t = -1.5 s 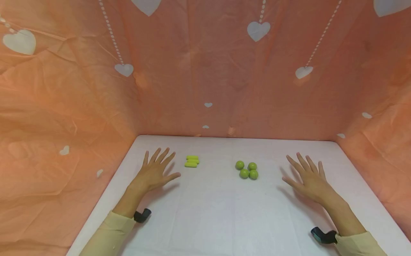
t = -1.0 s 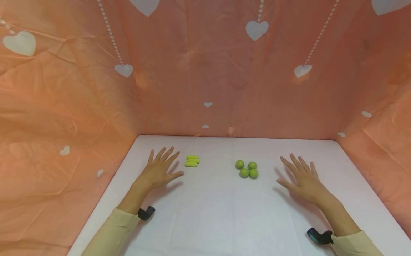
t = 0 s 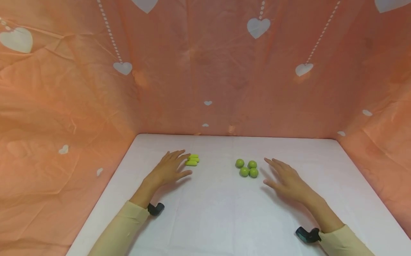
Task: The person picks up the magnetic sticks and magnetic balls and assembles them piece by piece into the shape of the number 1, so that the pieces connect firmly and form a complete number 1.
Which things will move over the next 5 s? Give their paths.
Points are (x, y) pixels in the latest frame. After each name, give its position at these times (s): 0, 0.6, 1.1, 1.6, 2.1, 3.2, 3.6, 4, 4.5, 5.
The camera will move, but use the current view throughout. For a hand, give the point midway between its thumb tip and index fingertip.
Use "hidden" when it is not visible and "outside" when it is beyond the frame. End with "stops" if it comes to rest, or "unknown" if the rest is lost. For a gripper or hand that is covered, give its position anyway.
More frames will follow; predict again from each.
yellow-green magnetic stick: (191, 164) (191, 164) (191, 164) (191, 166) (192, 167) (205, 170) (209, 172) (215, 175) (219, 178) (222, 180)
green magnetic ball: (254, 173) (254, 173) (254, 173) (254, 173) (254, 173) (251, 170) (246, 169) (242, 169) (238, 172) (236, 175)
left hand: (187, 163) (188, 164) (189, 166) (188, 168) (189, 168) (204, 173) (208, 174) (213, 177) (217, 180) (220, 183)
right hand: (263, 170) (257, 170) (254, 172) (252, 173) (253, 174) (249, 171) (243, 170) (239, 171) (236, 174) (234, 176)

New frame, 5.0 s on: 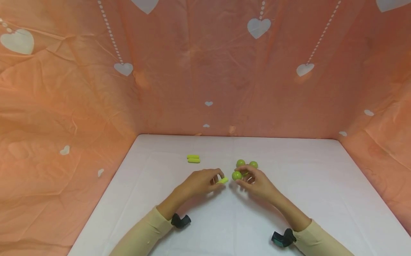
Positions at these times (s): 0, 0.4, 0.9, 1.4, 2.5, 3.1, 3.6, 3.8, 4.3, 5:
yellow-green magnetic stick: (222, 181) (224, 183) (225, 183) (229, 184) (244, 187) stops
green magnetic ball: (237, 176) (236, 177) (235, 178) (238, 178) (254, 180) stops
left hand: (220, 184) (222, 185) (223, 185) (226, 186) (237, 173) (243, 173) (245, 173) (244, 173) (243, 175) (239, 175)
right hand: (234, 177) (233, 179) (232, 180) (235, 180) (249, 180) stops

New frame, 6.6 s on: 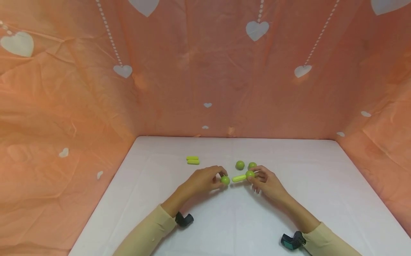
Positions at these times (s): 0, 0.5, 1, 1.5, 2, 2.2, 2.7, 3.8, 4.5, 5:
yellow-green magnetic stick: (240, 178) (237, 179) (236, 180) (234, 180) (234, 180) (235, 179) (237, 180) (242, 182) (245, 181) (247, 181)
green magnetic ball: (225, 181) (226, 182) (225, 184) (224, 183) (225, 183) (226, 183) (229, 184) (236, 185) (237, 186) (240, 185)
left hand: (222, 182) (223, 183) (223, 185) (222, 184) (222, 183) (223, 184) (226, 185) (229, 184) (209, 172) (199, 165)
right hand: (247, 176) (244, 176) (243, 177) (244, 178) (239, 183) (237, 183) (234, 185) (234, 186) (235, 186) (238, 185)

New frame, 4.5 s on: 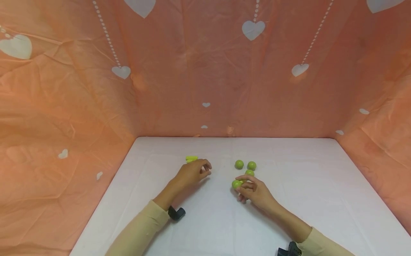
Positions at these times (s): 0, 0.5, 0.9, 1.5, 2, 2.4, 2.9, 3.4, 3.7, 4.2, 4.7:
yellow-green magnetic stick: (191, 161) (191, 161) (191, 161) (194, 163) (193, 165) (192, 166) (196, 168) (204, 171) (209, 173) (215, 177) (222, 182)
left hand: (208, 172) (198, 165) (194, 164) (191, 164) (190, 167) (189, 167) (194, 169) (203, 173) (206, 175) (212, 179) (218, 184)

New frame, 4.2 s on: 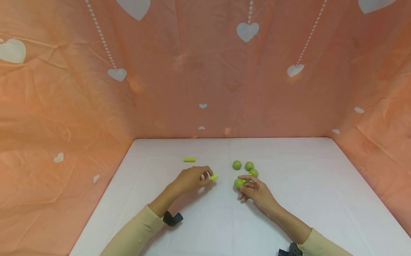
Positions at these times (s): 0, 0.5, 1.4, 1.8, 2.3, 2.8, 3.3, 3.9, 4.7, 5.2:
yellow-green magnetic stick: (213, 178) (219, 182) (227, 188) (231, 188) stops
left hand: (209, 180) (216, 185) (224, 191) (227, 191) (229, 191) (229, 189) (227, 178) (228, 166) (234, 164) (237, 165)

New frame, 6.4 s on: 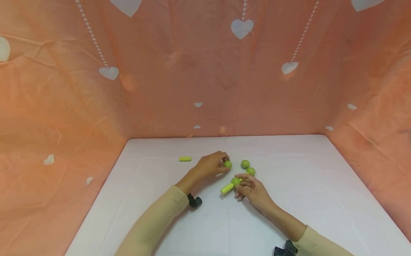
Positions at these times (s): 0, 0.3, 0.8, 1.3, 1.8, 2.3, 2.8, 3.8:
green magnetic ball: (228, 165) (224, 165) (217, 168) (211, 172) (209, 178) (210, 185) (213, 191) (217, 193)
left hand: (227, 166) (223, 167) (216, 169) (210, 174) (207, 180) (207, 187) (211, 193) (214, 196)

